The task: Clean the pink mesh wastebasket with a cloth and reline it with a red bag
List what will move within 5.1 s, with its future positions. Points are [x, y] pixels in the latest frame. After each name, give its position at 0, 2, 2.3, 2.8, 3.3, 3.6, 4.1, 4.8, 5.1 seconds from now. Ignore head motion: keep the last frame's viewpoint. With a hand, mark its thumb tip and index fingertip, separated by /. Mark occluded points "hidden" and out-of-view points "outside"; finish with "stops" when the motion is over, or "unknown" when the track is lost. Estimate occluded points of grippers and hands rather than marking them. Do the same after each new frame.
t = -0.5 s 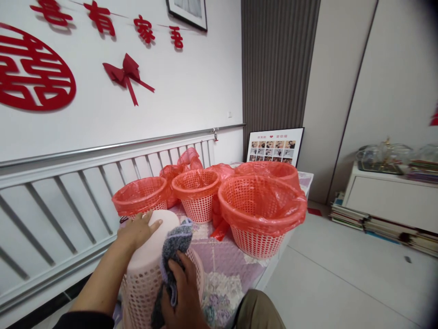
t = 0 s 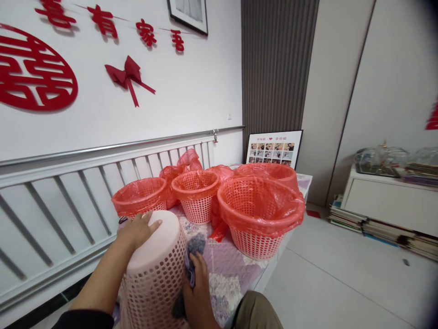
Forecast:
pale pink mesh wastebasket: [156, 272] hidden [156, 271] [157, 272] [144, 273] [154, 275] stops
gray and purple cloth: [192, 260] [187, 240] [199, 270] [198, 274] [196, 277] [195, 280] [179, 239] [189, 250] [187, 246]
right hand: [189, 276]/[190, 256] [189, 255]/[186, 232] [200, 283]/[197, 261] unknown

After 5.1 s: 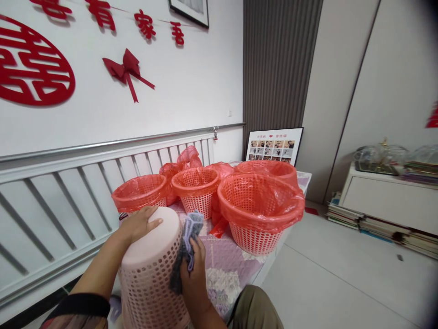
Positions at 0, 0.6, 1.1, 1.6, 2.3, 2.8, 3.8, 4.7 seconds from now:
pale pink mesh wastebasket: [153, 270] [151, 269] [156, 270] [152, 268] [158, 268] [158, 264] [157, 257] [161, 249]
gray and purple cloth: [188, 242] [181, 247] [199, 277] [181, 237] [199, 259] [199, 260] [198, 251] [196, 246]
right hand: [187, 261]/[189, 241] [177, 265]/[180, 242] [197, 294]/[196, 269] [179, 257]/[178, 236] [202, 270]/[200, 251] [202, 270]/[200, 251] [197, 265]/[195, 248] [198, 262]/[195, 246]

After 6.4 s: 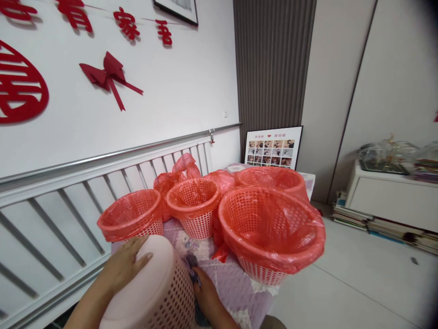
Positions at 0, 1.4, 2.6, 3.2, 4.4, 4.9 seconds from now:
pale pink mesh wastebasket: [152, 290] [144, 287] [176, 291] [178, 287] [166, 286] [171, 288]
gray and purple cloth: [192, 272] [157, 273] [214, 282] [215, 284] [192, 265] [212, 291]
left hand: [150, 251]/[146, 234] [148, 254]/[149, 236] [173, 261]/[175, 237] [165, 276]/[157, 249] [154, 289]/[154, 257] [156, 288]/[156, 257]
right hand: [194, 281]/[188, 265] [155, 313]/[150, 298] [219, 301]/[214, 280] [221, 306]/[216, 281] [186, 304]/[188, 280] [211, 316]/[208, 296]

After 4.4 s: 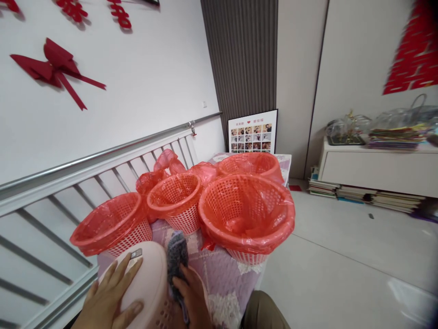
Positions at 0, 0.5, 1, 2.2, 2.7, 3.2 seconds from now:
pale pink mesh wastebasket: [149, 291] [155, 292] [148, 294] [156, 291] [152, 294] [144, 298]
gray and purple cloth: [177, 263] [202, 282] [179, 277] [182, 259] [206, 296] [165, 281]
left hand: [134, 297]/[134, 264] [137, 296]/[136, 263] [138, 297]/[137, 264] [140, 290]/[137, 260] [141, 291]/[135, 260] [133, 296]/[135, 262]
right hand: [172, 303]/[173, 279] [202, 306]/[198, 287] [179, 320]/[176, 297] [190, 266]/[182, 262] outside/[201, 312] outside/[158, 310]

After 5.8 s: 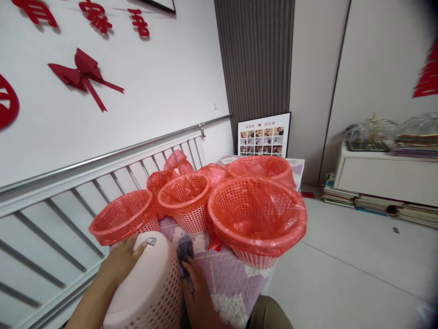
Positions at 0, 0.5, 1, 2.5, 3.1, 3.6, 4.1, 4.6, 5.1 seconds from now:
pale pink mesh wastebasket: hidden hidden [153, 284] [152, 287] [147, 288] [152, 289] [153, 286] [151, 293] [146, 294]
gray and purple cloth: [185, 256] [184, 254] [202, 279] [195, 266] [167, 273] [202, 281] [189, 260] [204, 289] [176, 255]
right hand: [185, 281]/[181, 263] [185, 255]/[178, 254] [200, 299]/[198, 280] [196, 280]/[195, 264] [159, 326]/[158, 301] [202, 307]/[198, 283] [193, 269]/[186, 257] [207, 307]/[200, 289] [180, 273]/[174, 254]

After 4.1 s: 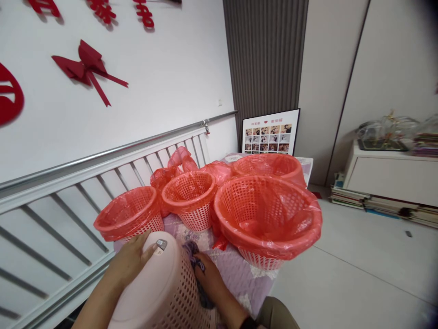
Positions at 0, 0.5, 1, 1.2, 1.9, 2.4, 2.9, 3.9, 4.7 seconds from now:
pale pink mesh wastebasket: [159, 285] [157, 293] [152, 293] [155, 294] [155, 291] [156, 292] stops
gray and purple cloth: [194, 260] [209, 289] [182, 254] [193, 266] [202, 272] [202, 275] [192, 264] [203, 275] [187, 257]
left hand: [155, 242]/[149, 231] [155, 253]/[156, 236] [155, 254]/[156, 236] [156, 254]/[156, 237] [134, 272]/[125, 246] [141, 279]/[141, 256] unknown
right hand: [199, 269]/[191, 256] [212, 307]/[206, 289] [186, 273]/[180, 253] [198, 278]/[190, 264] [206, 282]/[201, 267] [203, 291]/[200, 278] [196, 279]/[192, 265] [205, 291]/[202, 277] [193, 264]/[182, 261]

